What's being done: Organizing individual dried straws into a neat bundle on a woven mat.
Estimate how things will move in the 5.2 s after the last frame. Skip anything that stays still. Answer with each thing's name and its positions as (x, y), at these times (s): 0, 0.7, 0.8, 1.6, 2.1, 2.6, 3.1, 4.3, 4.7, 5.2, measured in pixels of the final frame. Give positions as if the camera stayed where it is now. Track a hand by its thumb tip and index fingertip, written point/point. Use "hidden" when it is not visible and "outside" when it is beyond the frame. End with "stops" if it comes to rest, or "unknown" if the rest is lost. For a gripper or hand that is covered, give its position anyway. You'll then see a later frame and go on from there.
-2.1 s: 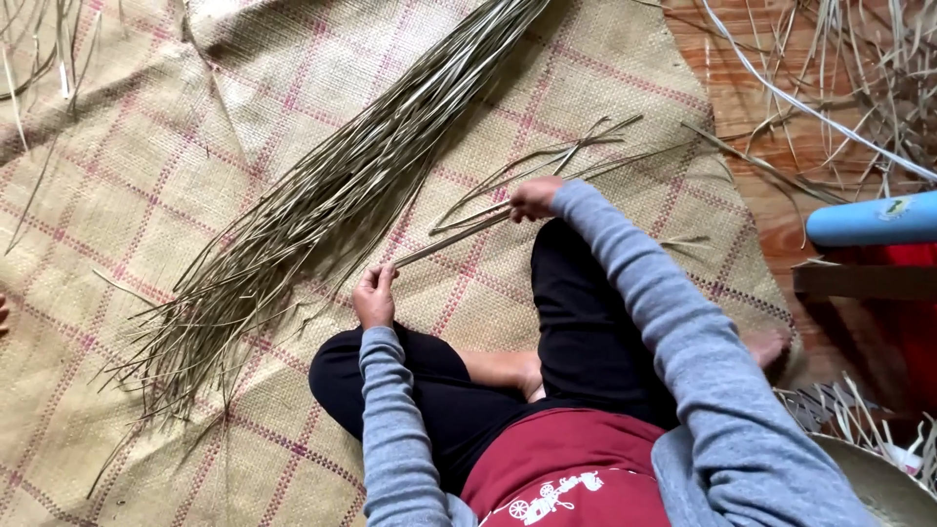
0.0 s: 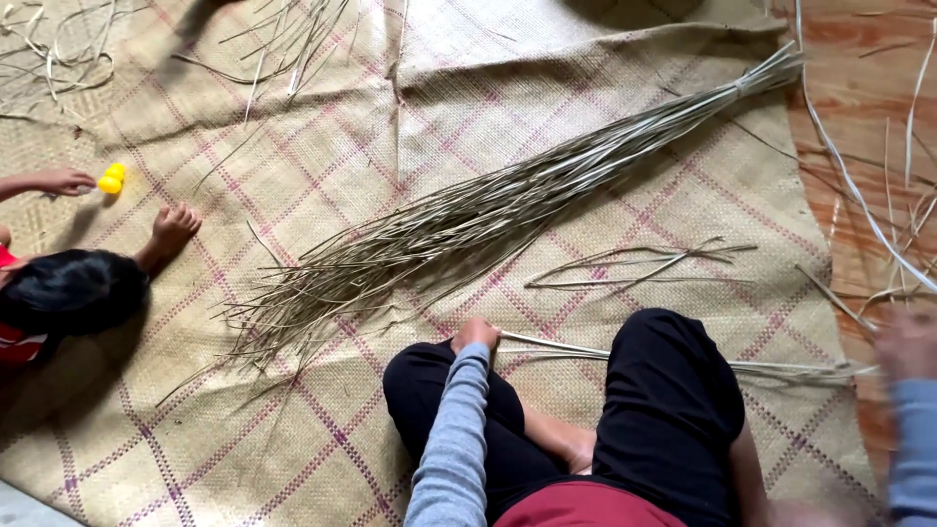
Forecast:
long pale dried straw: hidden hidden hidden (525, 191) (527, 321) (530, 338) (560, 339) (512, 330) (523, 341) (559, 330)
left hand: (497, 329)/(492, 331) (511, 187)/(506, 184) (516, 178)/(511, 175) (515, 196)/(511, 204) (523, 323)/(525, 323) (525, 336)/(522, 332) (271, 310)/(270, 305) (465, 337)/(461, 340) (509, 343)/(511, 337) (543, 378)/(542, 383)
right hand: (890, 319)/(892, 316) (628, 309)/(639, 295) (629, 307)/(638, 296) (625, 296)/(633, 288) (543, 314)/(535, 316) (537, 342)/(535, 334) (561, 337)/(558, 336) (553, 317)/(548, 319) (533, 330)/(525, 331) (555, 342)/(547, 346)

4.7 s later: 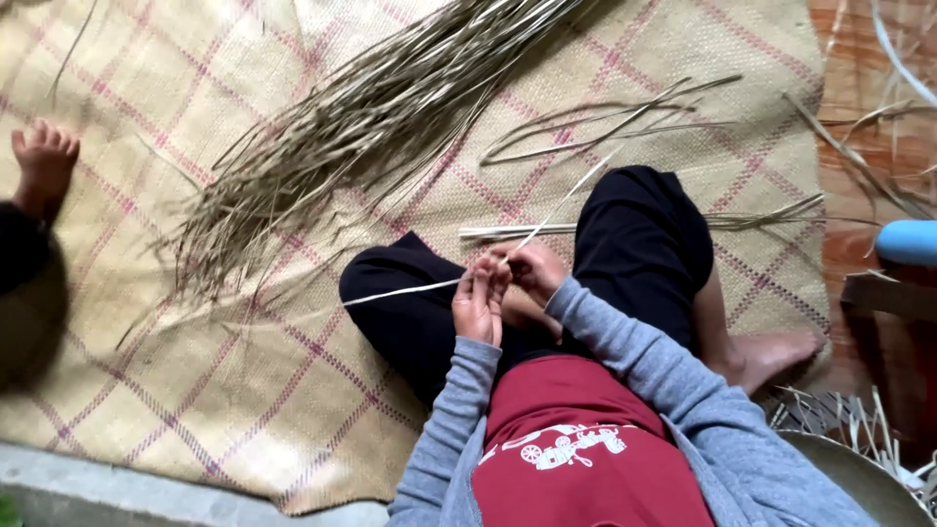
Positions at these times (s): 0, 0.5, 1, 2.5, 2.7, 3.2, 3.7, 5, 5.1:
long pale dried straw: (498, 265) (534, 248) (603, 227) (633, 260) (613, 284) (644, 302) (653, 307) (565, 307) (565, 310)
left hand: (482, 270)/(483, 263) (525, 301)/(524, 306) (438, 278)/(452, 283) (483, 307)/(483, 301) (506, 306)/(509, 300) (544, 316)/(545, 307) (558, 319)/(556, 315) (550, 318)/(550, 323) (541, 325)/(543, 330)
right hand: (507, 251)/(499, 253) (529, 265)/(521, 271) (728, 170)/(708, 165) (860, 185)/(883, 194) (681, 220)/(717, 197) (562, 317)/(563, 311) (566, 319)/(575, 315) (604, 282)/(614, 287) (623, 274)/(632, 281)

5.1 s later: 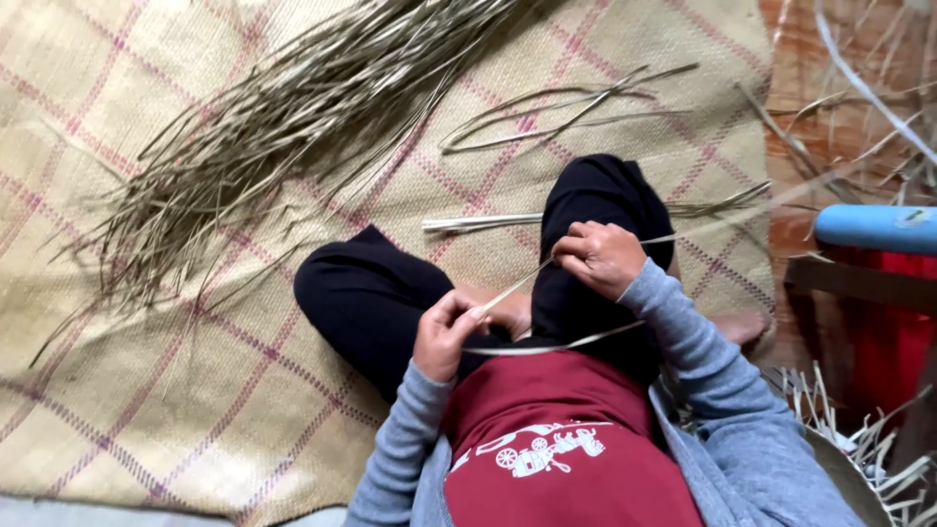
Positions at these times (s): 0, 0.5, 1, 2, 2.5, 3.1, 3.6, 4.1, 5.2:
long pale dried straw: (505, 294) (459, 285) (328, 346) (527, 280) (615, 259) (561, 331) (545, 324) (534, 326) (527, 339)
left hand: (483, 311)/(484, 316) (407, 315)/(413, 317) (309, 347)/(307, 342) (449, 274)/(455, 271) (203, 385)/(202, 386) (320, 371)/(327, 359) (546, 326)/(534, 321) (516, 349)/(509, 352) (467, 377)/(471, 379)
right hand: (559, 256)/(566, 262) (658, 187)/(660, 189) (838, 138)/(843, 155) (602, 300)/(595, 290) (683, 253)/(685, 257) (537, 321)/(549, 321) (551, 323)/(557, 326) (583, 277)/(593, 283) (826, 168)/(826, 163)

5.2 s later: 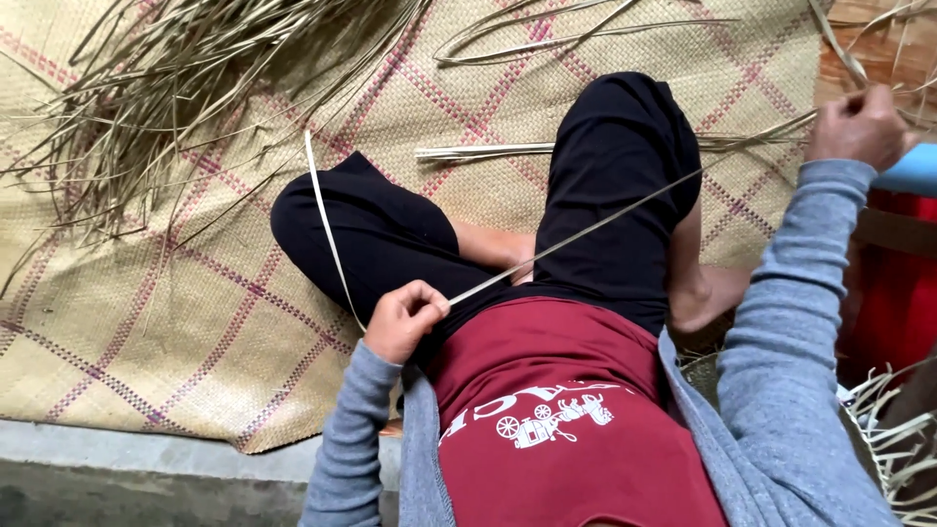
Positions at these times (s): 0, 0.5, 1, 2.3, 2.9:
long pale dried straw: (505, 274) (514, 278) (513, 271) (460, 267) (515, 271)
left hand: (438, 310)/(442, 312) (500, 282)/(507, 277) (507, 274)/(513, 271) (166, 346)/(146, 335) (512, 275)/(502, 273)
right hand: (855, 97)/(856, 92) (562, 233)/(557, 214) (516, 272)/(513, 275) (532, 251)/(533, 249) (523, 270)/(522, 270)

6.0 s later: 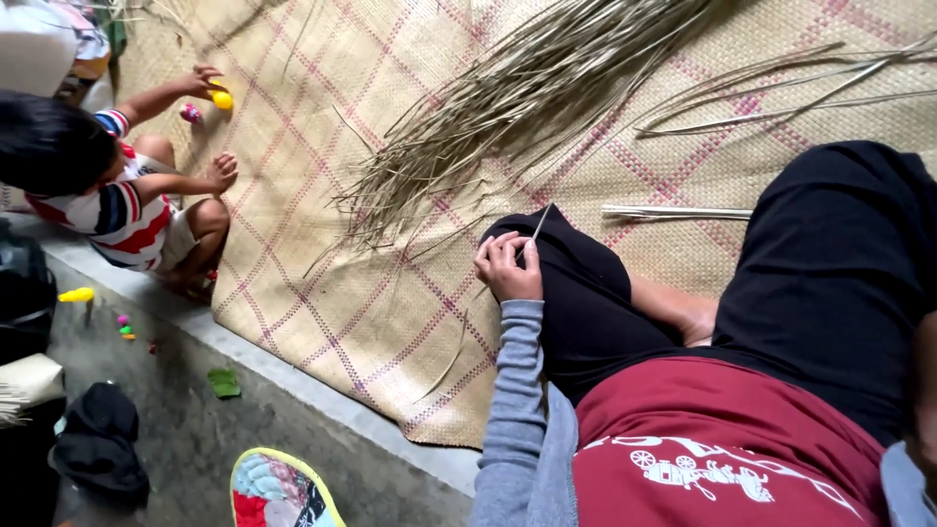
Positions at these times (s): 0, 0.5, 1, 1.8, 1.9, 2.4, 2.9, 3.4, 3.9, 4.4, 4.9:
long pale dried straw: (509, 261) (511, 271) (513, 269) (660, 484) (663, 495) (817, 261) (719, 221) (697, 249) (795, 253) (812, 227) (754, 181)
left hand: (535, 242)/(530, 245) (532, 246)/(529, 249) (533, 253)/(528, 256) (660, 461)/(654, 461) (658, 472)/(657, 467) (652, 285)/(656, 289) (493, 257)/(502, 257) (480, 263)/(487, 265) (552, 260)/(555, 260) (556, 243)/(558, 230) (573, 188)/(571, 181)

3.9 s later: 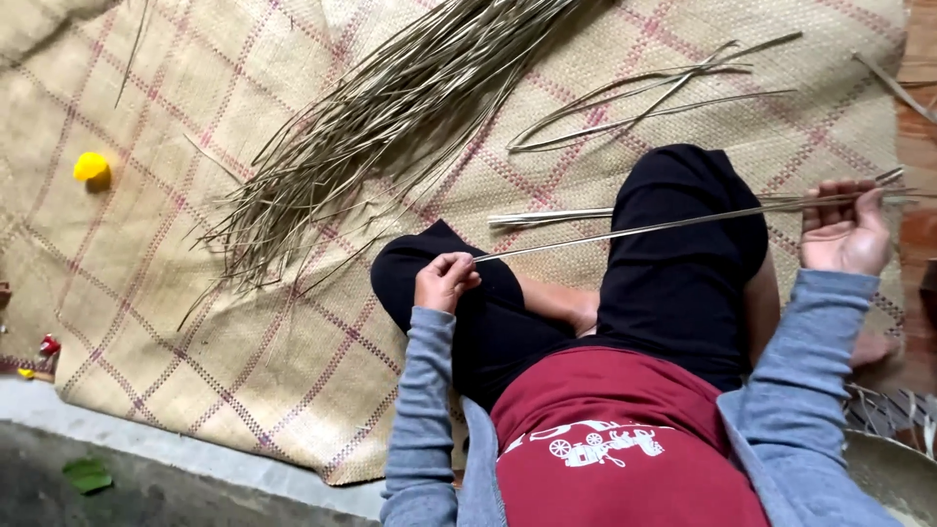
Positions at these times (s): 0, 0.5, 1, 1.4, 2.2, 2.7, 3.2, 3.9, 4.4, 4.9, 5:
long pale dried straw: (666, 225) (676, 202) (629, 166) (628, 168) (621, 188) (616, 199) (629, 204) hidden hidden hidden hidden
left hand: (465, 260)/(468, 259) (466, 242)/(467, 230) (476, 188)/(473, 181) (486, 193)/(487, 187) (495, 199)/(498, 196) (486, 202)/(497, 202) (510, 198)/(518, 200) (535, 260)/(529, 263) unknown
right hand: (879, 185)/(872, 181) (876, 154)/(864, 154) (792, 135)/(782, 142) (804, 138)/(802, 140) (821, 150)/(832, 150) (863, 158)/(897, 152) (683, 185)/(718, 140) (688, 161)/(708, 148) (696, 154)/(711, 150) (707, 156)/(721, 154) (709, 158)/(719, 158)

